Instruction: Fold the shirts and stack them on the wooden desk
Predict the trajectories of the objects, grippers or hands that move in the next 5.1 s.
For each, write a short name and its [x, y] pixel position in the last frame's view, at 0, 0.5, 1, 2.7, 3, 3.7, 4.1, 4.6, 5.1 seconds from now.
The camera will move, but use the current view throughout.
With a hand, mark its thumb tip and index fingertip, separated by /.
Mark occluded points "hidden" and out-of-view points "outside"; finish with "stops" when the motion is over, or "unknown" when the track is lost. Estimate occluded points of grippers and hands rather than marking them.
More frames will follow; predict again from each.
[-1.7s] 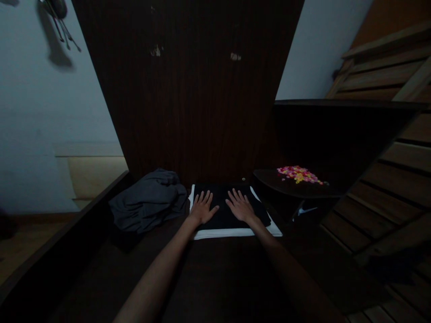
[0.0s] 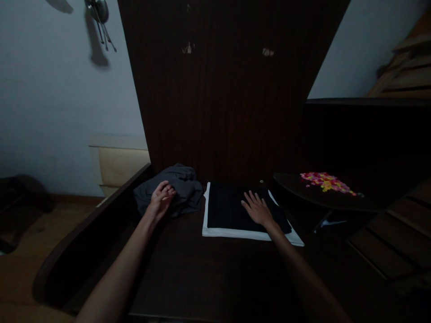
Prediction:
gray T-shirt with black lettering: [172, 188] [172, 188] [172, 188] [211, 199] [214, 200] [213, 193] [216, 204] [211, 211] [210, 207]
left hand: [172, 194]/[167, 183] [166, 195]/[164, 185] [151, 189]/[142, 183] [200, 184]/[194, 170] [211, 218]/[209, 197] [216, 218]/[214, 189] [204, 196]/[204, 199] [198, 189]/[189, 196] [210, 201]/[203, 203]

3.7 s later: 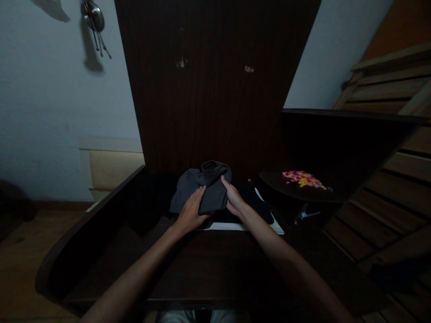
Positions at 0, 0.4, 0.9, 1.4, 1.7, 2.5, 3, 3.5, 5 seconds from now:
gray T-shirt with black lettering: [204, 188] [207, 198] [202, 202] [202, 198] [203, 177] [215, 208] [200, 206] [201, 195] [195, 198]
left hand: [208, 213]/[206, 187] [197, 193]/[197, 196] [191, 187]/[183, 193] [202, 196]/[196, 199] [180, 174]/[176, 177] [202, 192]/[193, 181] [161, 168]/[163, 169] [155, 160]/[157, 163] [156, 172]/[158, 181]
right hand: [219, 176]/[214, 183] [228, 178]/[227, 171] [220, 205]/[206, 193] [222, 182]/[215, 183] [243, 160]/[242, 161] [226, 167]/[220, 169] [217, 232]/[217, 212] unknown

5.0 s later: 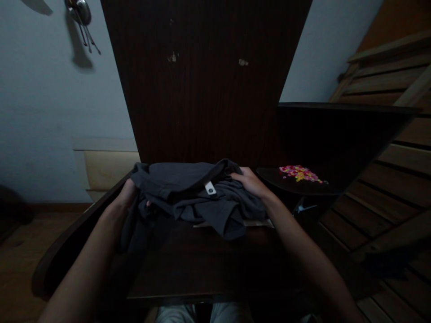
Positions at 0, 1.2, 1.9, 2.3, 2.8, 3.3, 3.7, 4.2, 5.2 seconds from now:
gray T-shirt with black lettering: [191, 196] [200, 218] [202, 214] [201, 215] [203, 218] [205, 215] [204, 218] [204, 233] [206, 235]
left hand: [151, 171]/[153, 180] [155, 182]/[154, 182] [164, 170]/[161, 176] [166, 175]/[160, 171] [173, 224]/[156, 227] [159, 208]/[162, 205] [185, 222]/[167, 200] [148, 214]/[144, 195] [157, 205]/[148, 200]
right hand: [226, 173]/[224, 177] [243, 187]/[243, 186] [244, 179]/[244, 181] [237, 185]/[239, 182] [235, 219]/[223, 212] [265, 195]/[265, 190] [225, 222]/[238, 236] [265, 196]/[260, 197] [258, 200]/[262, 211]

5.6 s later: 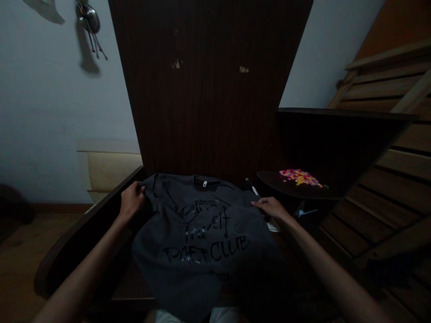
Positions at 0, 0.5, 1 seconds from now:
left hand: [144, 188]/[145, 185] [154, 180]/[155, 174] [225, 284]/[226, 242]
right hand: [251, 201]/[256, 208] [252, 195]/[258, 206] [261, 183]/[265, 183]

